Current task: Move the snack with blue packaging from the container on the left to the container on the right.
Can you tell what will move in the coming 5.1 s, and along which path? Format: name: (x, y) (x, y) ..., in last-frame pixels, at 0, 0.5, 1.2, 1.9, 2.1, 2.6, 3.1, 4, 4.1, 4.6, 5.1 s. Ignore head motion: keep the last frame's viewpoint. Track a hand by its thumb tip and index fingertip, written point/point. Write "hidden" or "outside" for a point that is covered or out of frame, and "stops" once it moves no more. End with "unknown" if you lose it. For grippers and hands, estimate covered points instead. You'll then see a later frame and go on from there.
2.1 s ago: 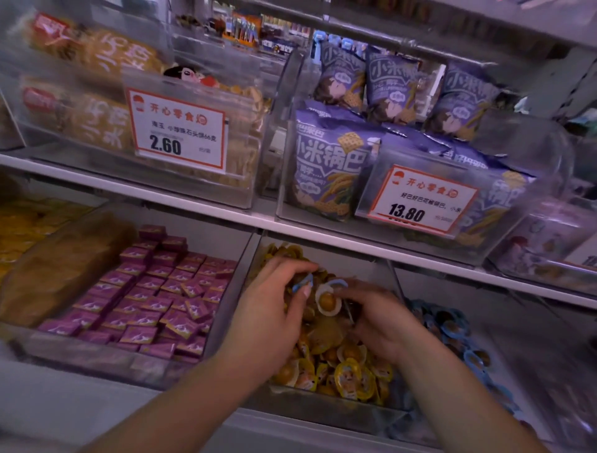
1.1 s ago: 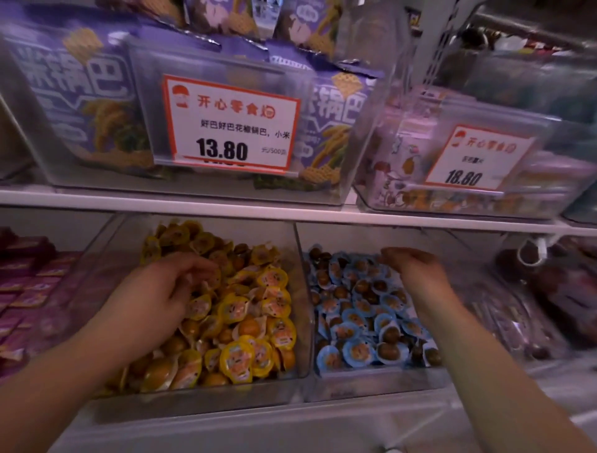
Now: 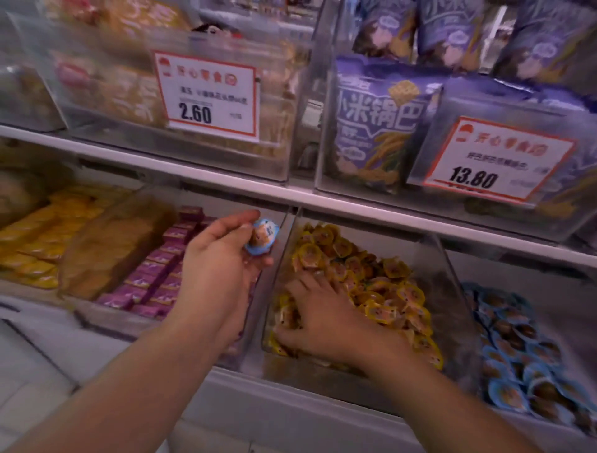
blue-wrapped egg snack: (262, 236) (246, 248) (250, 254) (262, 249) (271, 254) (368, 276) (567, 311) hidden hidden hidden hidden
blue-wrapped egg snack: hidden hidden (328, 304) (311, 312) (317, 313) (377, 305) (570, 340) hidden hidden hidden hidden
left hand: (249, 225)/(258, 216) (253, 230)/(266, 221) (254, 234)/(268, 225) (265, 228)/(281, 223) (272, 239)/(302, 226) (363, 288)/(370, 262) (406, 310)/(409, 300) (283, 290)/(293, 261) (283, 289)/(293, 259) stops
right hand: (273, 328)/(281, 290) (340, 285)/(340, 271) (332, 316)/(333, 296) (294, 325)/(291, 305) (301, 337)/(298, 314) (377, 261)/(342, 276) (553, 293)/(540, 301) (277, 341)/(270, 318) (297, 351)/(290, 326) (310, 308)/(314, 292) (290, 330)/(288, 276)

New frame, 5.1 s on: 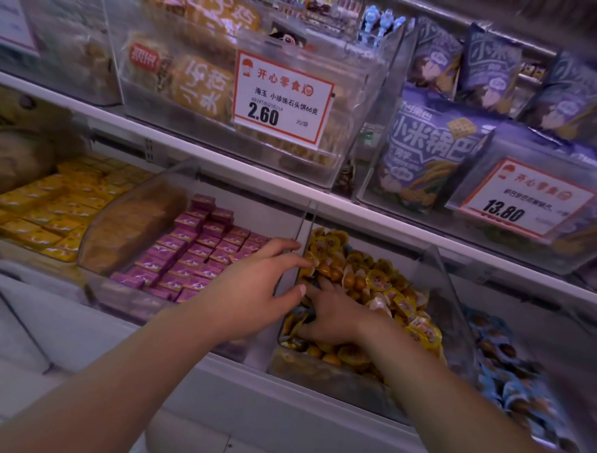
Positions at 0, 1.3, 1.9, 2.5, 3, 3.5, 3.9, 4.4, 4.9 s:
blue-wrapped egg snack: hidden hidden (358, 304) (411, 309) (387, 288) (298, 266) (322, 254) (447, 308) (471, 311)
blue-wrapped egg snack: hidden hidden (312, 350) (312, 350) (312, 350) (312, 350) (311, 328) hidden hidden
left hand: (306, 285)/(316, 258) (306, 286)/(314, 260) (334, 283)/(347, 262) (374, 337)/(364, 300) (364, 268)/(373, 280) (312, 229)/(322, 238) (331, 256)/(337, 244) (449, 326)/(441, 275) (411, 320)/(415, 313)
right hand: (296, 329)/(296, 277) (297, 316)/(290, 299) (349, 289)/(351, 282) (400, 318)/(388, 284) (387, 290)/(390, 270) (307, 345)/(300, 333) (305, 336)/(313, 319) (439, 300)/(415, 290) (484, 296)/(477, 289)

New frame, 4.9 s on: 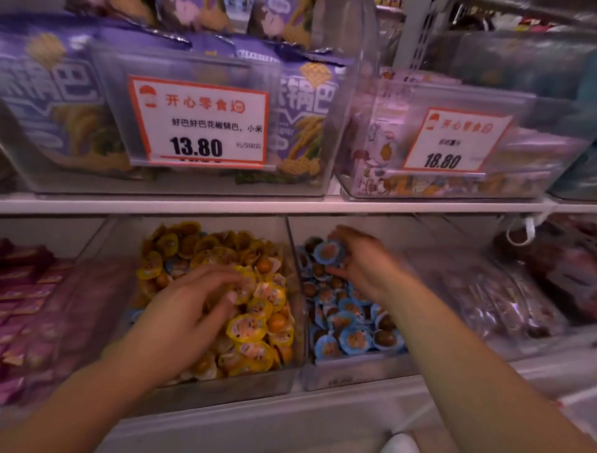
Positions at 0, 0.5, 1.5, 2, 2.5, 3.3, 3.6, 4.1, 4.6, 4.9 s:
blue-wrapped egg snack: hidden hidden hidden hidden (218, 258) (168, 290) (93, 274) (85, 272) (139, 274) (227, 271)
left hand: (236, 295)/(250, 283) (74, 297)/(110, 272) (73, 308)/(93, 274) (77, 304)/(97, 274) (149, 303)/(159, 267) (169, 311)/(161, 282) (113, 288)/(85, 272) (98, 288)/(84, 270) (152, 290)/(138, 270) (223, 306)/(217, 262)
right hand: (334, 233)/(329, 229) (181, 290)/(167, 286) (138, 340)/(131, 321) (130, 336)/(129, 326) (205, 280)/(197, 261) (162, 279)/(154, 273) (177, 288)/(166, 267) (161, 294)/(164, 283) (193, 259)/(176, 260) (205, 267)/(204, 256)

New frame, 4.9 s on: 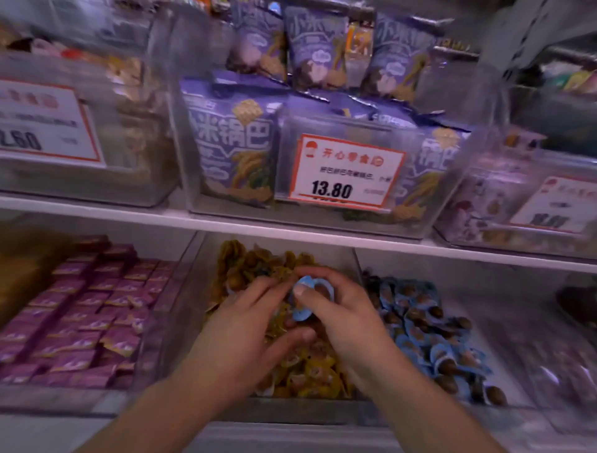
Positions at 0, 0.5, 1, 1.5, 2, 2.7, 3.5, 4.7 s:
blue-wrapped egg snack: hidden hidden hidden hidden hidden (295, 309) (287, 307) (349, 283)
left hand: (309, 328)/(298, 283) (294, 330)/(285, 297) (269, 340)/(259, 318) (252, 308)/(220, 278) (263, 303)/(245, 271) (270, 319)/(281, 292) (254, 312)/(259, 293) (304, 298)/(307, 266)
right hand: (293, 288)/(292, 278) (424, 276)/(413, 273) (235, 280)/(233, 256) (221, 243)/(224, 264) (245, 262)/(248, 273) (307, 315)/(299, 306) (296, 308)/(283, 290) (343, 264)/(333, 274)

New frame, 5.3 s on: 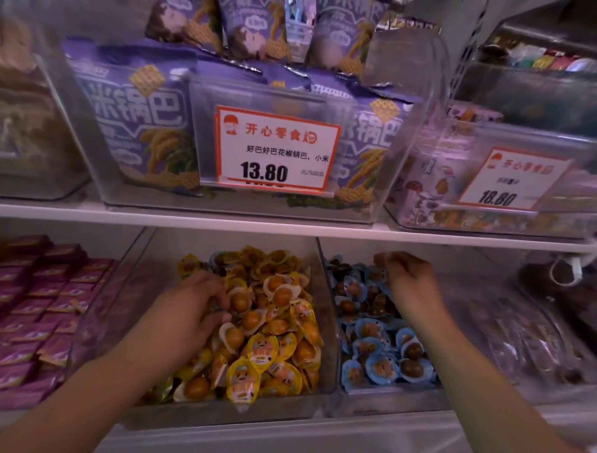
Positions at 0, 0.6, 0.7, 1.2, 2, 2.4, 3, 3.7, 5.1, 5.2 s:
blue-wrapped egg snack: hidden (118, 287) (119, 285) (100, 267) (221, 304) (221, 281) (383, 257) hidden hidden hidden
blue-wrapped egg snack: hidden (209, 262) (206, 270) (220, 276) (253, 291) (249, 278) hidden hidden hidden hidden
blue-wrapped egg snack: hidden hidden hidden hidden hidden hidden hidden hidden (219, 293) (205, 278)
blue-wrapped egg snack: hidden hidden hidden hidden hidden hidden hidden hidden (263, 254) (238, 268)
left hand: (228, 318)/(227, 310) (113, 272)/(122, 265) (111, 272)/(119, 262) (83, 252)/(99, 248) (251, 314)/(245, 289) (249, 282)/(241, 265) (280, 369)/(290, 314) (209, 367)/(195, 369) (223, 289)/(216, 289) (204, 271)/(200, 268)
right hand: (386, 255)/(373, 262) (206, 270)/(202, 248) (190, 287)/(195, 262) (193, 268)/(186, 257) (248, 295)/(237, 279) (273, 261)/(260, 263) (357, 254)/(363, 247) (217, 295)/(211, 286) (258, 259)/(260, 245) (236, 267)/(233, 248)

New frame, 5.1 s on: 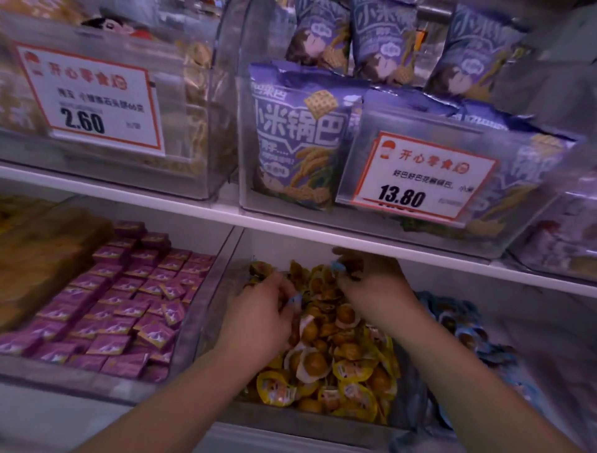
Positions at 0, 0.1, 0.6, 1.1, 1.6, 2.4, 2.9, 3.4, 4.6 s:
blue-wrapped egg snack: (295, 301) (285, 284) (271, 322) (268, 311) (353, 286) hidden hidden hidden hidden
blue-wrapped egg snack: (340, 269) (319, 280) hidden hidden hidden hidden hidden hidden hidden
left hand: (299, 297)/(293, 297) (284, 277)/(282, 274) (280, 312)/(287, 306) (265, 289)/(273, 290) (368, 340)/(344, 259) (330, 332)/(335, 324) (223, 310)/(235, 273) (222, 317)/(233, 272) (224, 310)/(238, 272)
right hand: (335, 273)/(336, 259) (318, 278)/(315, 259) (283, 296)/(281, 294) (300, 263)/(292, 259) (337, 293)/(331, 282) (495, 301)/(483, 306) (243, 289)/(251, 280) (240, 283)/(256, 273) (261, 270)/(258, 268)

